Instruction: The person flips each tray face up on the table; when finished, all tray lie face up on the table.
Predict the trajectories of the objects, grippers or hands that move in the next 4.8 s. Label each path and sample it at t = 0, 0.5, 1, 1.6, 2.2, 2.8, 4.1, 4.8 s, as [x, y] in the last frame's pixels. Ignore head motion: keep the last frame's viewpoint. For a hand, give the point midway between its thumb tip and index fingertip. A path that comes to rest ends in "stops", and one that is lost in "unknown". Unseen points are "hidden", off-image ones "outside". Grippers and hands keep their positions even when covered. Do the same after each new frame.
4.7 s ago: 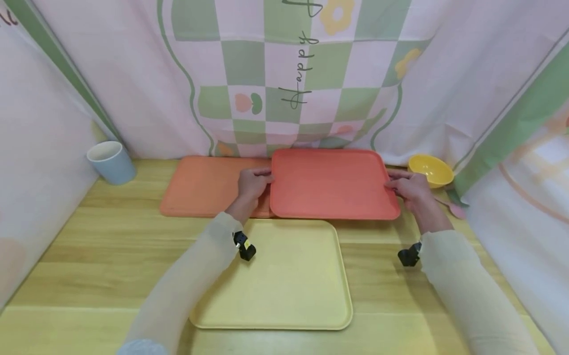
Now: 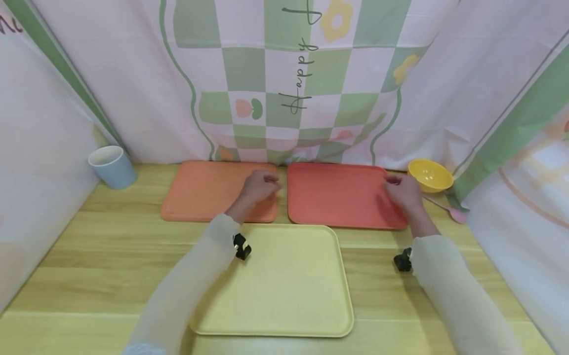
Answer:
left hand: [292, 183] [279, 181] [263, 181] [231, 184] [207, 186] [188, 188] [180, 184] [182, 183]
right hand: [396, 180] [373, 175] [349, 178] [334, 178] [318, 174] [308, 173] [288, 174] [283, 177]

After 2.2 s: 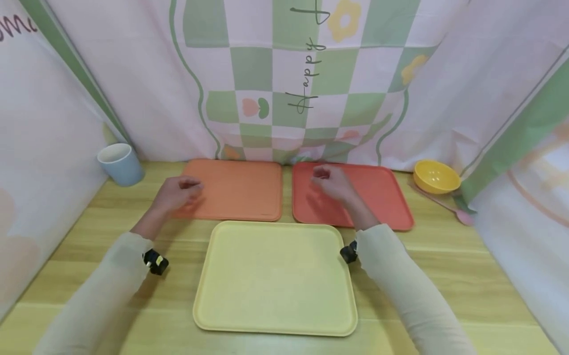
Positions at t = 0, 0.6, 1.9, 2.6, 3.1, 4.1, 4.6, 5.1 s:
orange tray: [229, 189] [229, 189] [229, 189] [229, 189] [227, 189] [223, 182] [222, 178] [220, 177]
left hand: [213, 184] [194, 186] [187, 182] [188, 181] [191, 185] [176, 169] [174, 158] [170, 153]
right hand: [324, 174] [313, 173] [293, 174] [288, 177] [288, 177] [286, 170] [288, 152] [287, 145]

